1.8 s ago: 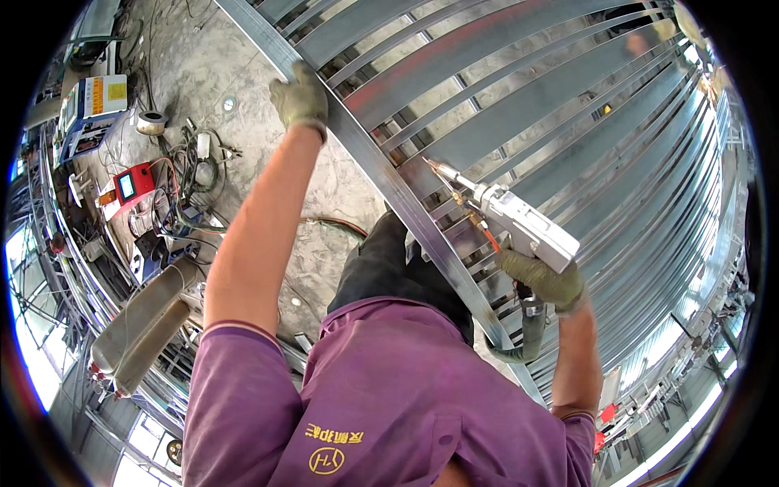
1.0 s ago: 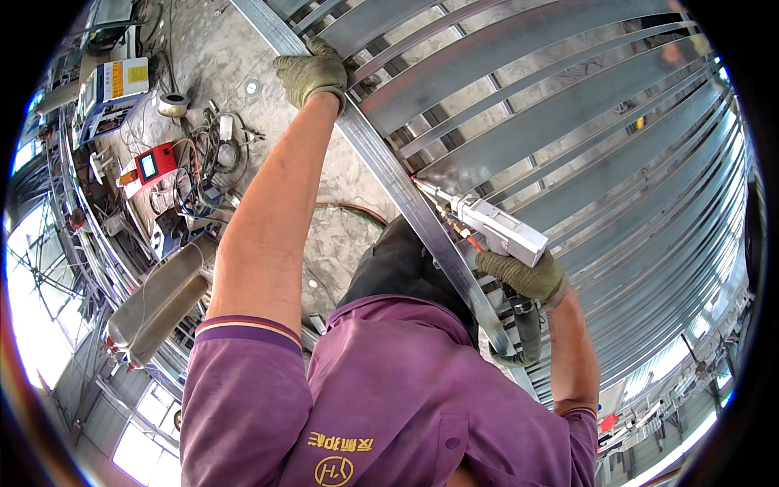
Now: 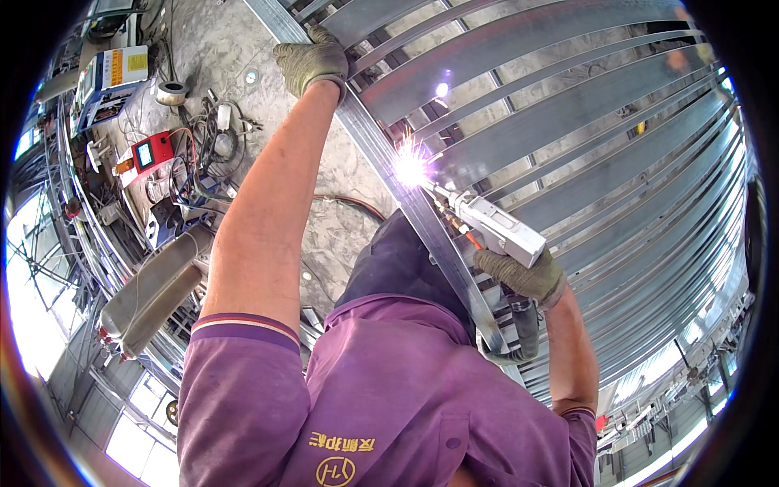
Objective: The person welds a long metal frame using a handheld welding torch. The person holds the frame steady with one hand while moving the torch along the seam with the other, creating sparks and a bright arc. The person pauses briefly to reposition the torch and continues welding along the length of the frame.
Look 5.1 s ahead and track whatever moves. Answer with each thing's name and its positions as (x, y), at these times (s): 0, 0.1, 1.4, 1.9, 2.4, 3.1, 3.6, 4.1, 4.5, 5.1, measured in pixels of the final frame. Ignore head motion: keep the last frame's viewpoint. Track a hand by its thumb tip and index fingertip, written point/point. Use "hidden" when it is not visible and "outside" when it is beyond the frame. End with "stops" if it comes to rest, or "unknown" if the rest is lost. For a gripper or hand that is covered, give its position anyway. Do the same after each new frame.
silver handheld laser welding torch: (492, 226) (492, 227) (498, 233) (501, 236) (503, 240) (504, 244) (506, 247) (508, 250) (509, 253) (510, 259)
right hand: (477, 263)/(482, 226) (477, 263)/(482, 225) (484, 270)/(486, 233) (486, 272)/(488, 237) (487, 277)/(490, 241) (489, 281)/(492, 246) (491, 284)/(495, 248) (493, 285)/(494, 250) (493, 287)/(495, 254) (496, 292)/(498, 260)

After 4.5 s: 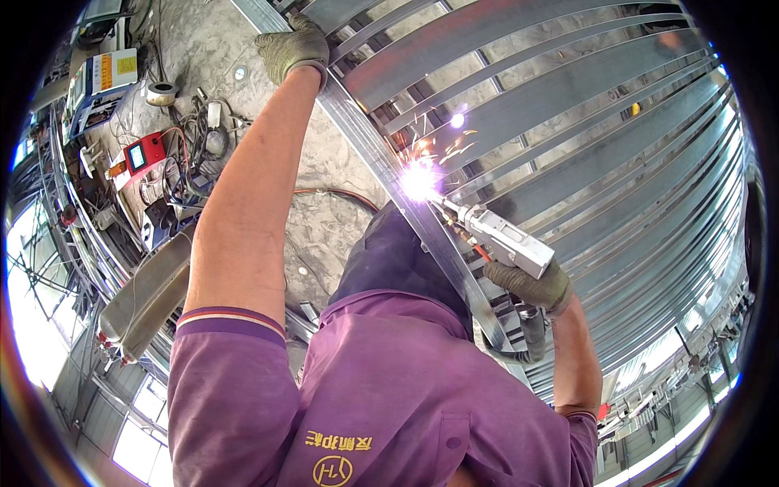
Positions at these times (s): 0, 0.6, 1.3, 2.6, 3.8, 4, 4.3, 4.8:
silver handheld laser welding torch: (503, 239) (504, 245) (487, 179) (476, 183) (484, 191) (498, 183) (491, 182) (451, 184)
left hand: (301, 15)/(266, 45) (300, 14)/(265, 46) (304, 14)/(263, 46) (305, 15)/(262, 45) (303, 17)/(265, 44) (302, 17)/(263, 47) (301, 20)/(264, 47) (309, 31)/(282, 54)
right hand: (487, 274)/(488, 240) (490, 280)/(491, 246) (465, 219)/(465, 185) (459, 222)/(460, 183) (465, 229)/(467, 197) (474, 222)/(474, 190) (465, 221)/(465, 195) (426, 209)/(440, 187)

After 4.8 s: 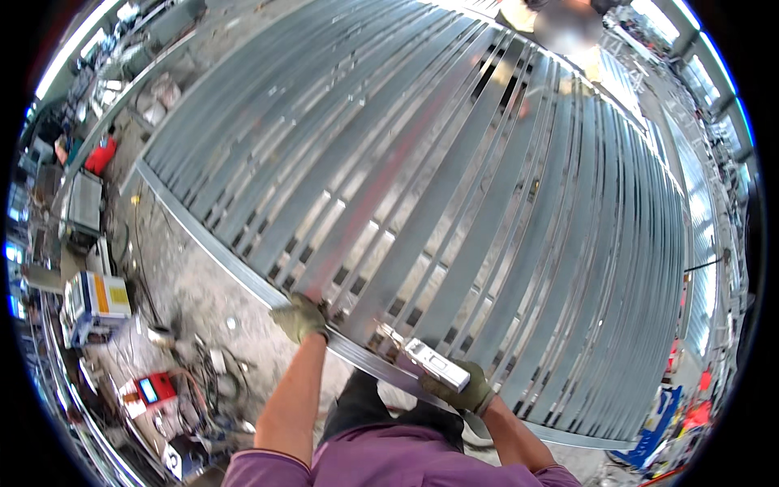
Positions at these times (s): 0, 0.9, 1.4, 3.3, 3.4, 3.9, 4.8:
silver handheld laser welding torch: (432, 363) (407, 352) (430, 346) (412, 312) stops
left hand: (293, 290)/(277, 309) (263, 252)/(248, 274) (251, 258)/(236, 282) (250, 265)/(233, 289) stops
right hand: (424, 386)/(427, 368) (395, 374)/(402, 356) (420, 372)/(424, 352) (404, 332)/(401, 320) stops

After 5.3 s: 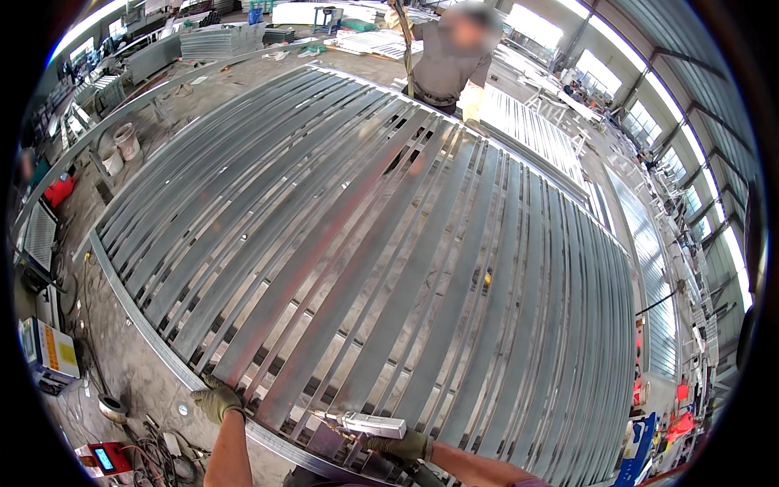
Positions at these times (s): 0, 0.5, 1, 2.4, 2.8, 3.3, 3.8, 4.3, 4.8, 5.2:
silver handheld laser welding torch: (369, 424) (370, 424) (371, 424) (373, 425) (377, 427) (388, 423) (389, 425) (387, 423) (378, 438) (374, 443)
left hand: (205, 375)/(192, 394) (206, 374)/(191, 395) (207, 374)/(191, 394) (207, 374)/(192, 394) (207, 375)/(192, 395) (209, 373)/(192, 393) (210, 374)/(194, 393) (216, 370)/(209, 393) (208, 372)/(192, 395) (210, 371)/(195, 394)
right hand: (365, 442)/(359, 430) (364, 441)/(360, 426) (366, 442)/(361, 428) (368, 444)/(367, 438) (370, 445)/(370, 436) (380, 441)/(379, 434) (381, 447)/(376, 430) (391, 448)/(384, 433) (377, 460)/(370, 445) (375, 465)/(368, 451)

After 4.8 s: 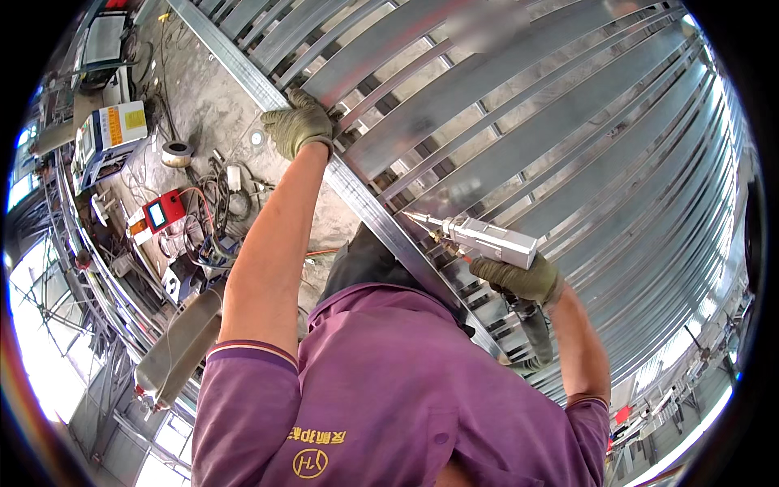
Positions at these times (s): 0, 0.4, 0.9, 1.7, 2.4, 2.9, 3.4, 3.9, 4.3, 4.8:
silver handheld laser welding torch: (487, 242) (475, 243) (469, 247) (470, 249) (473, 252) (476, 254) (478, 257) (480, 259) stops
right hand: (474, 273)/(470, 244) (464, 274)/(460, 248) (458, 279)/(456, 251) (458, 280)/(459, 252) (461, 285)/(463, 255) (463, 287)/(463, 259) (466, 287)/(465, 257) (467, 288)/(466, 260) (469, 291)/(469, 263) (469, 292)/(470, 266)

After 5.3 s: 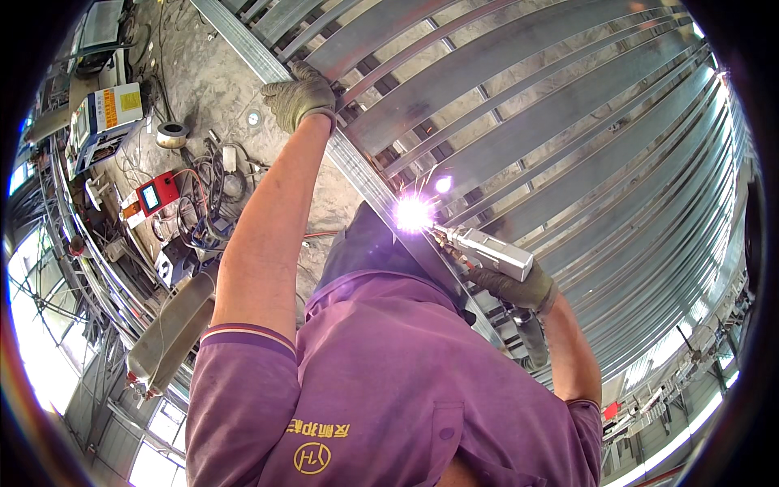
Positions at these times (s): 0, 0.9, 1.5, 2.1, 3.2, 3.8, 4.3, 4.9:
silver handheld laser welding torch: (488, 252) (491, 258) (492, 259) (506, 234) (462, 216) (463, 216) (464, 218) (468, 221)
right hand: (474, 281)/(474, 255) (480, 286)/(478, 257) (478, 288)/(478, 262) (486, 261)/(487, 243) (444, 247)/(445, 217) stops

